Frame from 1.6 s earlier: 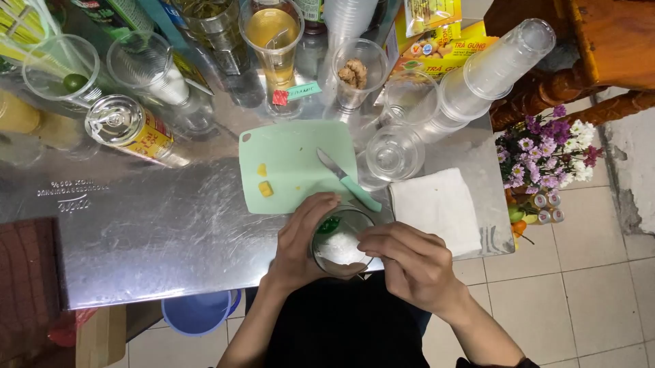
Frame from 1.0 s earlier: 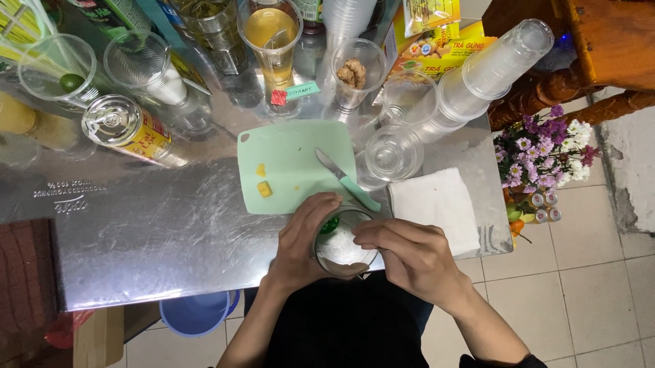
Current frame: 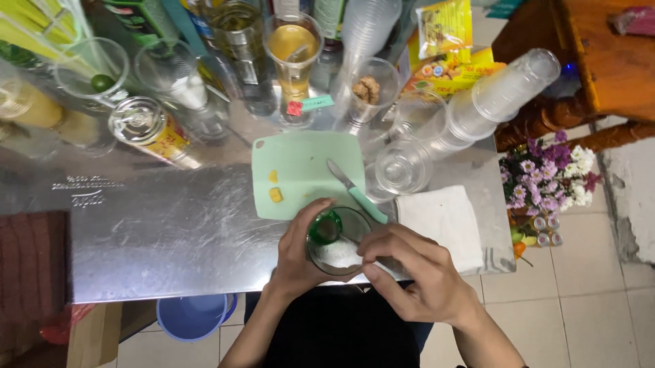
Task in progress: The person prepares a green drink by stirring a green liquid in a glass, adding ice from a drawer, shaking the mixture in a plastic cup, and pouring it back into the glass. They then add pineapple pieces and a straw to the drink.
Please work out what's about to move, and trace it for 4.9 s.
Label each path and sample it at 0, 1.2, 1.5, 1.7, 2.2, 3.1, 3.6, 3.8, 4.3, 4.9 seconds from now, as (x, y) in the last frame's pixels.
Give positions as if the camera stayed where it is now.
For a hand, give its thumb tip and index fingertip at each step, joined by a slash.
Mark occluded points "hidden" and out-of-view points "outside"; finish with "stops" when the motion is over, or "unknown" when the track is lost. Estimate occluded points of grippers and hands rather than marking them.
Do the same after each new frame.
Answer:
drinking glass with green drink: (337, 238) (190, 238) (181, 239) (187, 237) (199, 205) (220, 194) (217, 194) (219, 194) (224, 195) (227, 195)
long metal spoon: (349, 244) (194, 217) (185, 218) (191, 218) (197, 189) (233, 176) (227, 174) (228, 174) (234, 175) (237, 174)
tall glass of tea with leaves: (241, 43) (240, 36) outside outside (284, 84) (249, 162) (234, 156) (236, 157) (235, 157) (229, 157)
left hand: (364, 260)/(327, 205) (221, 252)/(163, 206) (210, 252)/(153, 207) (215, 250)/(159, 206) (232, 215)/(166, 179) (253, 207)/(183, 170) (253, 205)/(184, 166) (255, 206)/(184, 168) (261, 208)/(189, 170) (262, 207)/(191, 170)
right hand: (365, 266)/(365, 260) (218, 46)/outside (215, 16)/outside outside (297, 123)/(315, 15) (258, 204)/(238, 123) (251, 201)/(221, 124) (257, 202)/(223, 123) (260, 205)/(223, 125) (255, 201)/(217, 122)

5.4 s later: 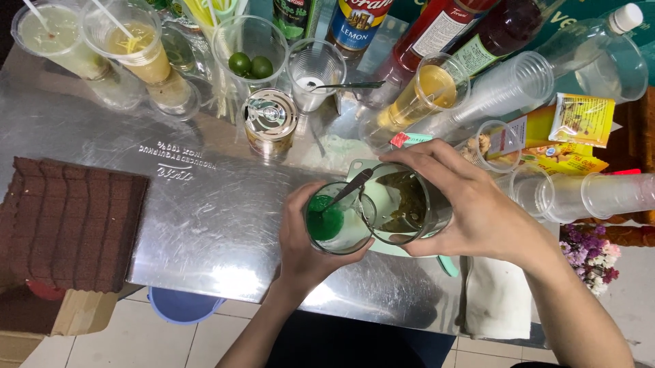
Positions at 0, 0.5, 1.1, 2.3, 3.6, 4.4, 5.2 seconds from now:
drinking glass with green drink: (338, 218) (338, 218) (336, 216) (336, 220) (335, 217) (351, 260) (374, 272)
long metal spoon: (343, 195) (343, 194) (346, 194) (352, 201) (350, 200) (397, 270) (415, 288)
tall glass of tea with leaves: (404, 202) (403, 203) (406, 200) (436, 17) (396, 64) stops
left hand: (371, 240)/(318, 186) (370, 240)/(318, 186) (370, 239)/(316, 186) (337, 256)/(279, 190) (365, 245)/(304, 181) (371, 297)/(337, 221) (396, 301)/(371, 233)
right hand: (398, 245)/(385, 158) (396, 245)/(383, 158) (399, 247)/(393, 157) (414, 4)/outside (446, 51)/(445, 48) (430, 323)/(423, 302) (424, 312)/(417, 297)

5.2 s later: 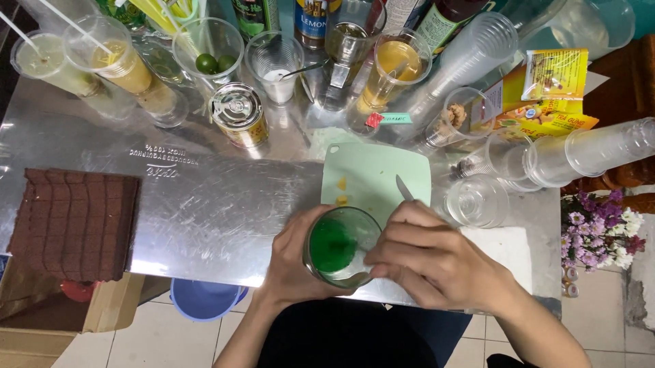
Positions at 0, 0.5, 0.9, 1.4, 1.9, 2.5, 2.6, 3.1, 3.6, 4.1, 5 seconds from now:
drinking glass with green drink: (341, 246) (344, 252) (349, 243) (354, 242) (354, 228) (357, 226) (355, 228) (355, 229) (356, 229) (357, 232) (358, 234)
long metal spoon: (361, 252) (358, 255) (358, 257) (365, 248) (364, 232) (371, 236) (368, 240) (374, 231) (370, 244) stops
left hand: (365, 273)/(331, 209) (373, 271)/(334, 212) (371, 272)/(335, 207) (376, 273)/(344, 212) (377, 254)/(342, 195) (381, 250)/(349, 192) (382, 249)/(350, 194) (382, 255)/(350, 200) (383, 256)/(351, 202) stops
right hand: (366, 272)/(361, 260) (367, 270)/(364, 261) (366, 270)/(364, 268) (368, 264)/(366, 260) (367, 243)/(373, 254) (373, 247)/(377, 259) (373, 245)/(378, 254) (372, 245)/(373, 255) (367, 255)/(372, 263) (363, 254)/(359, 266) (374, 255)/(378, 260)

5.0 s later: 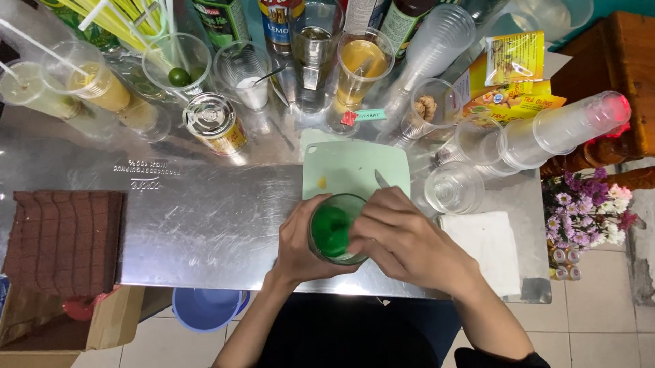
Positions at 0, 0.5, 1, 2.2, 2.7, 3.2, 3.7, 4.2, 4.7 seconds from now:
drinking glass with green drink: (339, 229) (338, 233) (316, 232) (302, 279) (341, 282) (335, 343) outside outside outside
long metal spoon: (344, 236) (393, 269) hidden (362, 165) (368, 190) stops
left hand: (365, 251)/(332, 200) (362, 250)/(326, 201) (332, 261)/(300, 206) (322, 301)/(284, 258) (357, 312)/(325, 248) outside/(309, 289) outside outside outside
right hand: (346, 244)/(351, 250) (444, 333)/(428, 301) (481, 273)/(468, 265) (354, 202)/(357, 203) (385, 279)/(388, 273) outside outside unknown

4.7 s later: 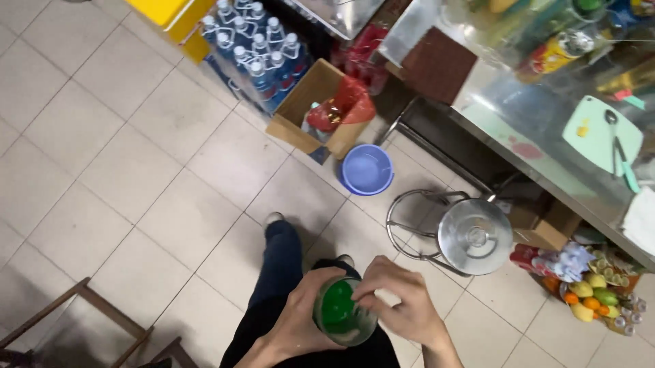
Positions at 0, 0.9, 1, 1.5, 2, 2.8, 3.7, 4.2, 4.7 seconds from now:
drinking glass with green drink: (344, 310) (103, 133) (93, 98) outside outside outside (88, 29) (80, 48) (78, 53)
yellow cooler lid: (164, 10) (164, 10) (164, 10) (164, 10) outside (240, 27) (265, 43) stops
left hand: (355, 338)/(345, 275) (116, 154)/(116, 96) (108, 122)/(105, 62) outside outside outside (103, 18)/(108, 26) (91, 43)/(90, 49) (103, 48)/(115, 57)
right hand: (358, 291)/(357, 294) (175, 88)/(178, 91) (170, 56)/(173, 57) (187, 13)/(195, 14) (180, 6)/(197, 34) (192, 32)/(199, 44) (206, 29)/(224, 20) (222, 23)/(232, 19) outside

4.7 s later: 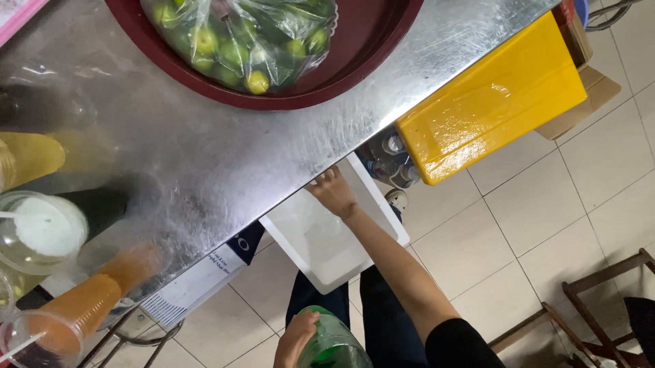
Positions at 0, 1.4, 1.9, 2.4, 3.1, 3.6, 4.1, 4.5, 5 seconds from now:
drinking glass with green drink: (332, 343) hidden (302, 284) (336, 255) (319, 320) (332, 345) (318, 337) (317, 327) (322, 265)
clear plastic ice cup: hidden (306, 205) (363, 261) (373, 342) (320, 202) (331, 188) (335, 207) (340, 218) (348, 212)
right hand: (310, 182)/(309, 185) (300, 221)/(296, 210) (354, 297)/(359, 223) (347, 315)/(354, 248) (327, 211)/(302, 195) (347, 197)/(322, 183) (341, 205)/(322, 202) (365, 226)/(330, 224) (366, 248)/(335, 243)

